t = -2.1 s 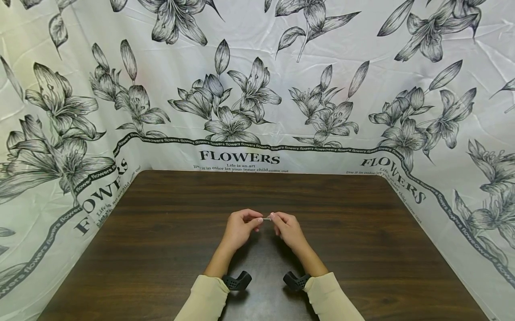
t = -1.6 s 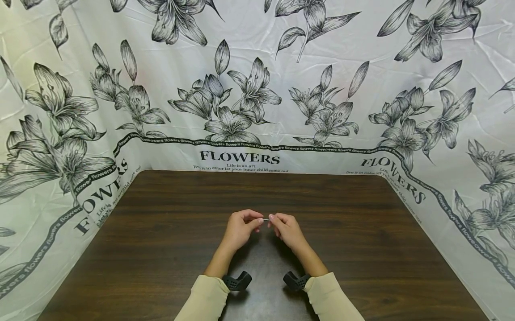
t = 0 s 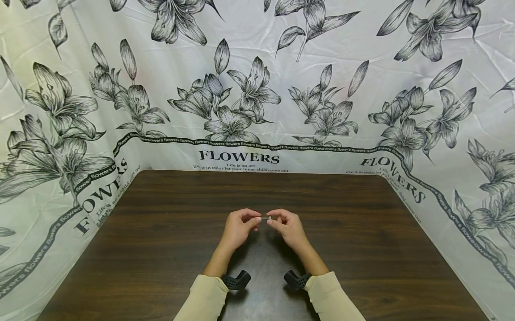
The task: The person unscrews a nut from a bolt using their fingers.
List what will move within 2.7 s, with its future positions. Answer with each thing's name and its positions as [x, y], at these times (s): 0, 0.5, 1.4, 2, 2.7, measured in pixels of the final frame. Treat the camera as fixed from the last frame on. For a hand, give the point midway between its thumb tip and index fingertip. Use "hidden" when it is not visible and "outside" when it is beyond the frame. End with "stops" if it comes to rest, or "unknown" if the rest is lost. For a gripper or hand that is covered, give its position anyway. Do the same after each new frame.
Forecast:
small metal bolt: [263, 218] [261, 219] [256, 226] stops
left hand: [255, 219] [252, 221] [248, 226] stops
right hand: [262, 219] [262, 225] [269, 227] stops

